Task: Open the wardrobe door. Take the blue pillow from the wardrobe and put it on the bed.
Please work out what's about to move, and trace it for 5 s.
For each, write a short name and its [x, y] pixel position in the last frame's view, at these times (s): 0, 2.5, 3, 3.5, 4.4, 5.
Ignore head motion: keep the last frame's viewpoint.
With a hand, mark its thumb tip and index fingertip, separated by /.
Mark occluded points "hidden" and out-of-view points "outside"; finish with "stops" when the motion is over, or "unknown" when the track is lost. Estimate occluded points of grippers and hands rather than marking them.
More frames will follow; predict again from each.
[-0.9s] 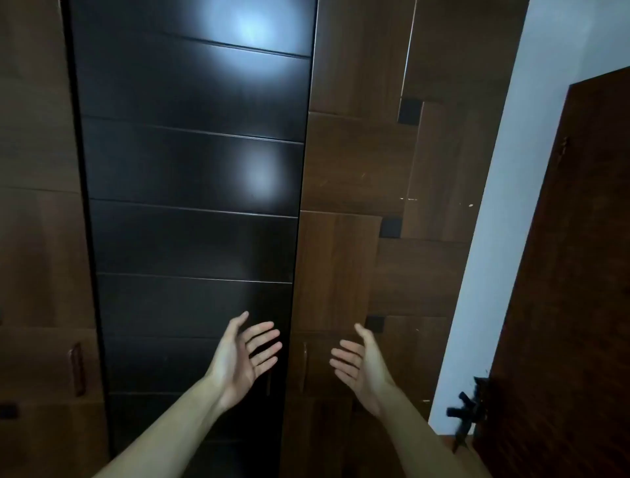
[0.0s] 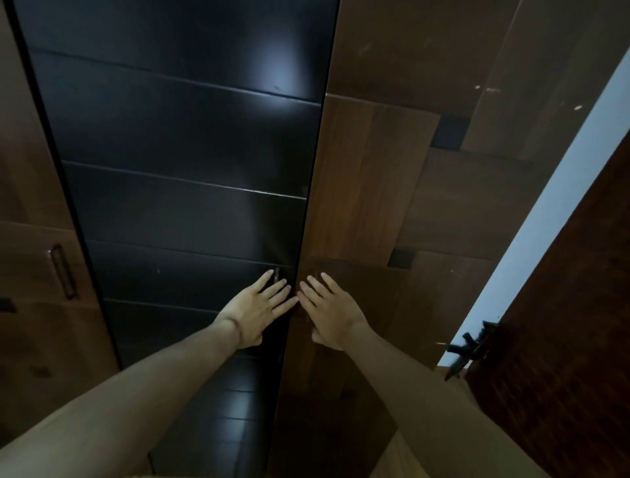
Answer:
brown wooden wardrobe door: [413, 197] hidden outside outside outside outside
blue-edged pillow with woven tan face: hidden [380, 245] [380, 245] [380, 245] [385, 224] [363, 212]

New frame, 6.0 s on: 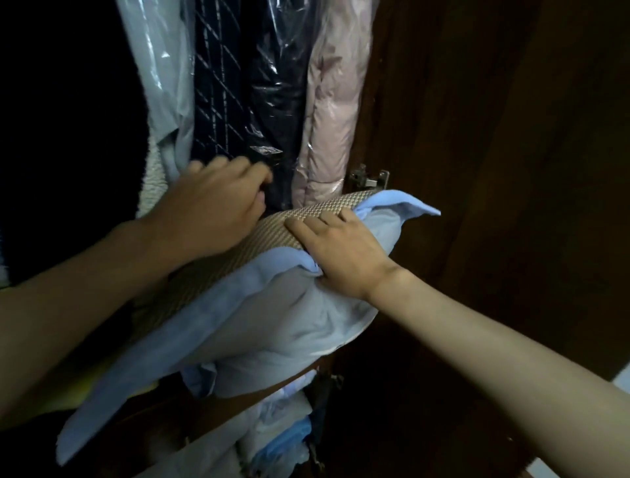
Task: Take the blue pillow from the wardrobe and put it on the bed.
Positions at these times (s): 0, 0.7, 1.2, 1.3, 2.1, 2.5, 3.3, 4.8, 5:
blue-edged pillow with woven tan face: [266, 296] [316, 355] [300, 355] [297, 355] [296, 360] outside hidden hidden hidden
left hand: [260, 190]/[258, 179] [328, 334]/[331, 307] [286, 309]/[286, 274] [286, 311]/[284, 272] [294, 307]/[273, 295] [396, 399]/[366, 376] unknown
right hand: [314, 262]/[293, 221] [346, 385]/[366, 315] [286, 399]/[355, 369] [288, 396]/[356, 370] [343, 390]/[345, 392] outside unknown

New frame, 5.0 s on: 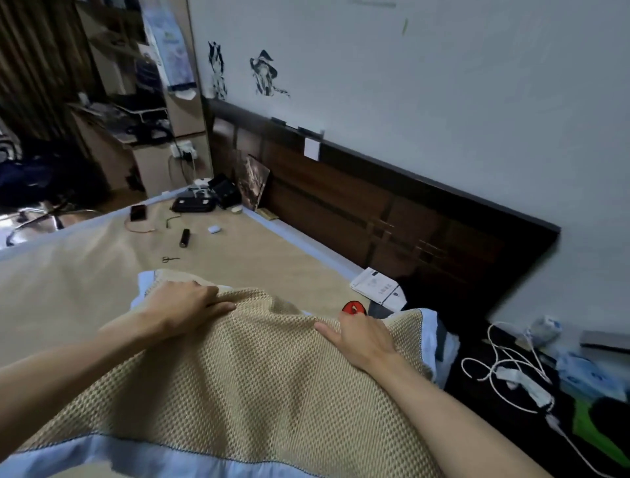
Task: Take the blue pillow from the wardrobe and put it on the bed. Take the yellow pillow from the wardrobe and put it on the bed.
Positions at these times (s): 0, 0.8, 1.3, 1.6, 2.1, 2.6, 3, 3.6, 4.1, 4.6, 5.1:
blue-edged pillow with woven tan face: [266, 384] [275, 257] [299, 229] [300, 248] [301, 249] [302, 247] [304, 244] [307, 246] [309, 251] [309, 251] hidden
left hand: [234, 305]/[201, 305] [256, 216]/[239, 220] [273, 204]/[270, 202] [290, 233]/[276, 227] [276, 230]/[276, 233] [288, 227]/[280, 222] [304, 228]/[304, 219] [310, 240]/[310, 230] [278, 245]/[272, 237] [211, 351]/[184, 320] unknown
right hand: [315, 325]/[341, 327] [304, 221]/[320, 232] [316, 220]/[322, 220] [313, 239]/[321, 235] [317, 224]/[326, 231] [324, 228]/[333, 233] [307, 239]/[317, 229] [303, 250]/[314, 238] [316, 268]/[326, 254] [280, 323]/[279, 300] unknown

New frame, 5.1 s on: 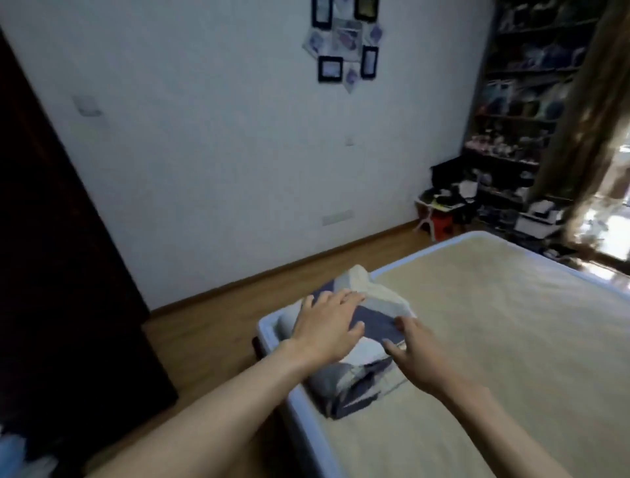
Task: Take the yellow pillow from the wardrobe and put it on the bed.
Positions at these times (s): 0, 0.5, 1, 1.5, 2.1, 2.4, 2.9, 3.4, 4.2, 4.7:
yellow pillow: hidden outside outside outside outside outside outside outside [153, 446] [303, 429]
left hand: [362, 320]/[364, 291] [109, 276]/[99, 256] outside outside outside outside outside outside [156, 406]/[184, 439] [313, 385]/[349, 393]
right hand: [383, 342]/[394, 326] [138, 277]/[140, 267] outside outside outside outside outside outside [124, 428]/[72, 475] [311, 403]/[308, 454]

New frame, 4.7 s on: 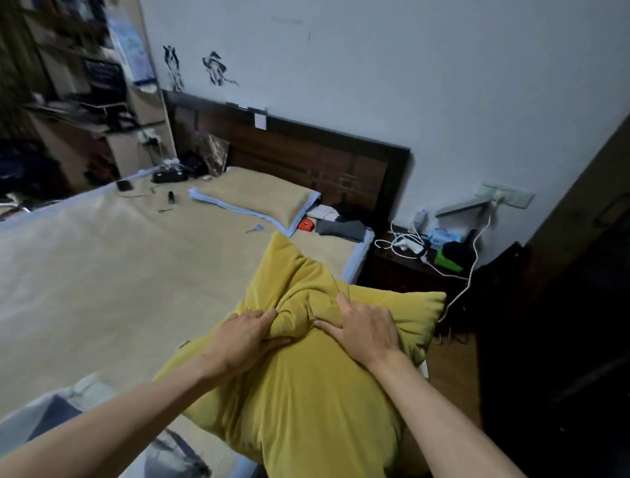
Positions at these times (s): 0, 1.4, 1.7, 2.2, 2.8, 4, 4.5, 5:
yellow pillow: [310, 360] [300, 175] [287, 159] [258, 139] [269, 135] [278, 150] stops
left hand: [292, 341]/[272, 325] [297, 168]/[283, 170] [282, 152]/[271, 153] [251, 127]/[245, 131] [258, 129]/[250, 131] [273, 156]/[264, 147] [270, 136]/[265, 130] [267, 154]/[261, 151]
right hand: [313, 323]/[341, 310] [305, 157]/[308, 152] [290, 141]/[296, 137] [261, 116]/[271, 121] [266, 112]/[273, 117] [275, 132]/[280, 129] [274, 138]/[272, 131] [281, 137]/[280, 130]

